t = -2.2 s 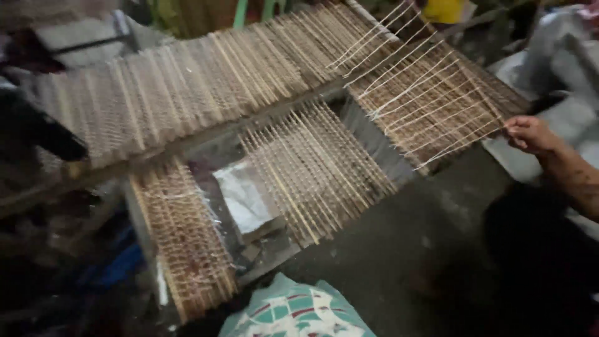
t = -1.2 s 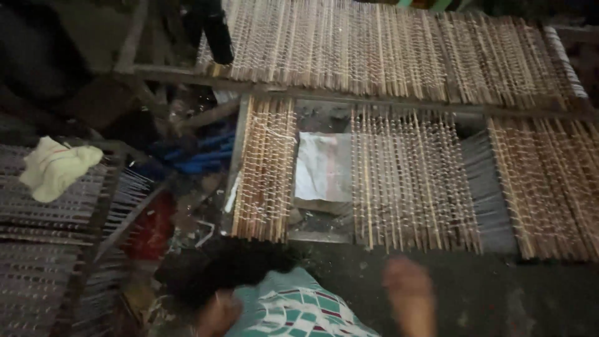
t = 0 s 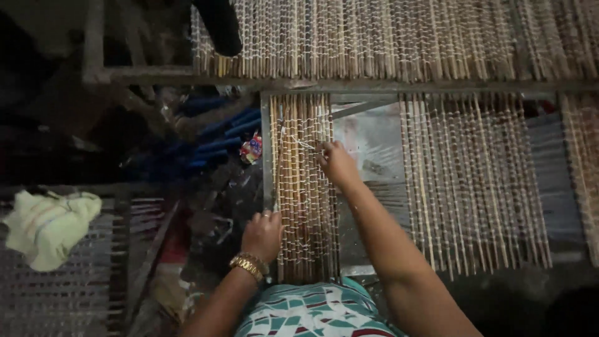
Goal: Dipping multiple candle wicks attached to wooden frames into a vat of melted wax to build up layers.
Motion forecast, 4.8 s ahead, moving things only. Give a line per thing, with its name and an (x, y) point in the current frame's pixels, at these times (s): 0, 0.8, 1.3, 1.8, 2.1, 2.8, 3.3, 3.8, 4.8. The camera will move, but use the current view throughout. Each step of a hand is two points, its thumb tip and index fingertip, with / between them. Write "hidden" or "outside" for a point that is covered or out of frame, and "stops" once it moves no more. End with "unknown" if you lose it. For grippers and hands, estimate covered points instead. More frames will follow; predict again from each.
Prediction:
bunch of three wooden rods with hanging wicks: hidden hidden hidden (326, 179) (326, 179) (320, 178) (324, 177) (319, 180) (338, 189)
left hand: (283, 224)/(279, 221) (270, 196)/(275, 191) (276, 210)/(276, 210) (274, 222)/(279, 200) (272, 223)/(278, 200) (307, 275)/(306, 280) (316, 293)/(309, 293) (317, 314)/(309, 306) (281, 236)/(274, 213)
right hand: (319, 158)/(321, 151) (381, 124)/(382, 129) (368, 217)/(376, 218) (337, 263)/(346, 244) (336, 259)/(345, 240) (340, 259)/(342, 249) (341, 256)/(343, 243) (330, 258)/(337, 244) (362, 254)/(365, 239)

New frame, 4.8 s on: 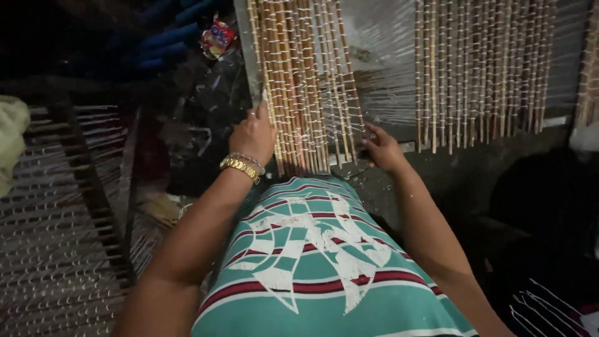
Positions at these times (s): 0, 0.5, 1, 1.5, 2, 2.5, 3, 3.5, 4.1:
bunch of three wooden rods with hanging wicks: (339, 66) (340, 64) (339, 60) (335, 46) (459, 26) outside outside outside outside
wax-coated wooden stick: (261, 75) (265, 74) (265, 69) (251, 62) (251, 52) (415, 53) outside outside outside
left hand: (276, 132)/(263, 104) (272, 126)/(268, 101) (273, 121)/(270, 94) (270, 115)/(259, 95) (270, 123)/(273, 114) (450, 185)/(469, 175) outside outside outside
right hand: (364, 142)/(366, 127) (353, 131)/(347, 125) (344, 122)/(347, 122) (342, 124)/(347, 124) (453, 125)/(461, 127) outside outside outside outside

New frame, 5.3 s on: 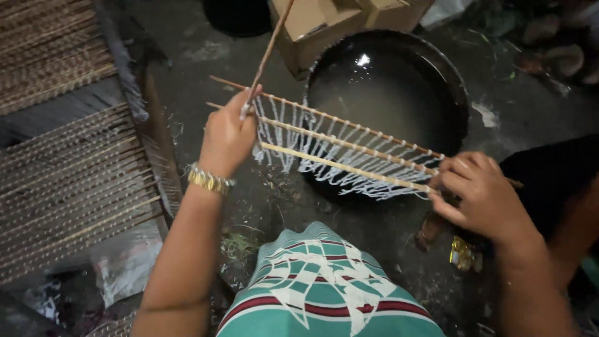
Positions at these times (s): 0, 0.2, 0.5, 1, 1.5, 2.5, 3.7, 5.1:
bunch of three wooden rods with hanging wicks: (342, 150) (345, 149) (347, 150) (357, 140) (360, 141) (365, 139) (361, 145) (390, 100)
wax-coated wooden stick: (269, 51) (280, 55) (269, 58) (295, 83) (326, 85) (342, 84) (391, 90) hidden
left hand: (249, 115)/(264, 91) (247, 116)/(258, 94) (242, 123)/(259, 99) (257, 146)/(276, 125) (266, 151)/(285, 124) (281, 147)/(301, 119) (316, 148)/(340, 114) unknown
right hand: (433, 192)/(437, 189) (438, 195)/(443, 190) (441, 196)/(445, 190) (461, 195)/(462, 191) (463, 197)/(462, 190) (461, 195)/(465, 193) (457, 208)/(467, 207) (404, 159)/(409, 156)

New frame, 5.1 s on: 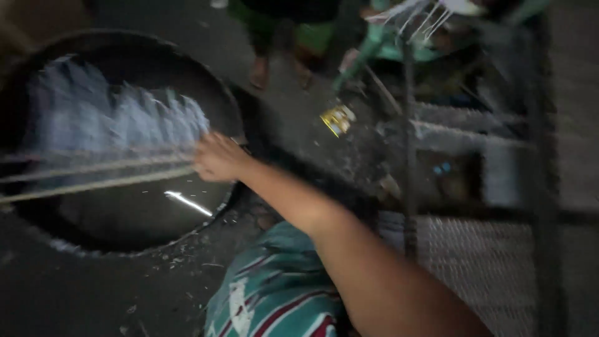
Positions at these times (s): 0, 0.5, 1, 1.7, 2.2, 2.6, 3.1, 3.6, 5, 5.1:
bunch of three wooden rods with hanging wicks: (108, 150) (139, 177) (144, 181) (97, 150) (94, 154) (95, 152) (97, 151) (104, 146) (118, 141) (120, 141)
wax-coated wooden stick: hidden hidden outside outside (135, 265) (117, 246) (112, 239) (128, 273) (186, 325) (180, 324)
right hand: (199, 170)/(201, 161) (216, 192)/(220, 188) (223, 197)/(221, 191) (185, 131)/(184, 127) (189, 139)/(186, 133) (189, 138)/(185, 132) (188, 138)/(186, 131) (195, 139)/(192, 133) stops

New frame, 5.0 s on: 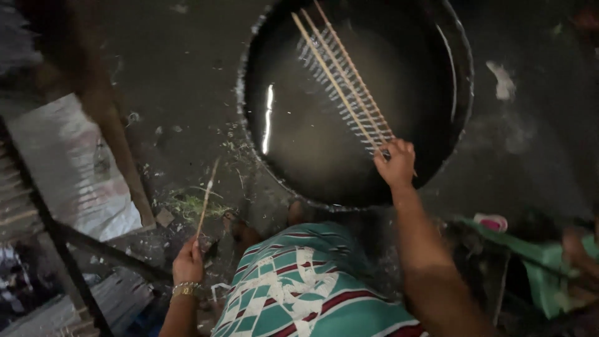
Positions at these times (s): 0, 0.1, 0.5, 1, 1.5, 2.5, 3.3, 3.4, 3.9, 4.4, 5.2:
bunch of three wooden rods with hanging wicks: (344, 84) (345, 85) (341, 81) (359, 73) outside outside outside outside outside (508, 4) (500, 16)
wax-coated wooden stick: (202, 215) (201, 210) (197, 200) (256, 176) (335, 171) (324, 178) (335, 166) (303, 171) (322, 114) (299, 132) (280, 114)
left hand: (196, 243)/(196, 234) (195, 241)/(194, 233) (189, 234)/(188, 220) (229, 199)/(238, 190) (308, 184)/(323, 165) (302, 188)/(311, 179) (315, 176)/(317, 180) (298, 176)/(295, 179) (296, 138)/(308, 117) (290, 144)/(285, 153) (255, 144)/(263, 122)
right hand: (377, 152)/(380, 148) (377, 152)/(379, 149) (372, 149)/(375, 145) (426, 151)/(430, 145) (531, 116)/(533, 108) outside outside outside outside outside outside

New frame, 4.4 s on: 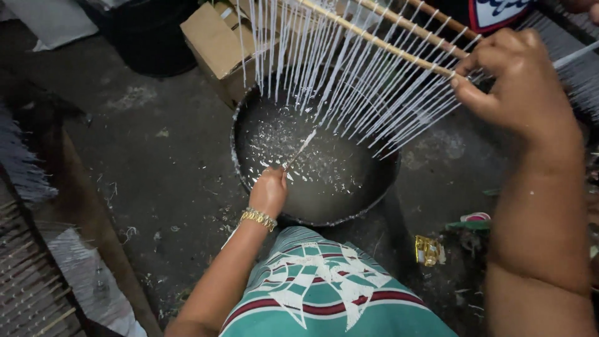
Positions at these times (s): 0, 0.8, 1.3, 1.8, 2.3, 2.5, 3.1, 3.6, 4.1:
bunch of three wooden rods with hanging wicks: (360, 51) (362, 57) (364, 52) (367, 57) (368, 57) (372, 57) (372, 55) (366, 55) (374, 61)
wax-coated wooden stick: (287, 164) (275, 137) (248, 194) (274, 143) (292, 132) (287, 160) (260, 164) (278, 126) (283, 158)
left hand: (283, 174)/(282, 183) (265, 159)/(266, 146) (250, 191)/(253, 198) (259, 166)/(259, 150) (284, 147)/(284, 140) (284, 167)/(283, 167) (247, 184)/(251, 171) (268, 141)/(269, 128) (277, 166)/(278, 164)
right hand: (459, 81)/(465, 74) (464, 94)/(470, 87) (475, 92)/(483, 81) (470, 100)/(472, 90) (472, 100)/(475, 92) (476, 100)/(481, 91) (474, 99)/(480, 92) (478, 103)/(483, 97) (486, 100)/(494, 95)

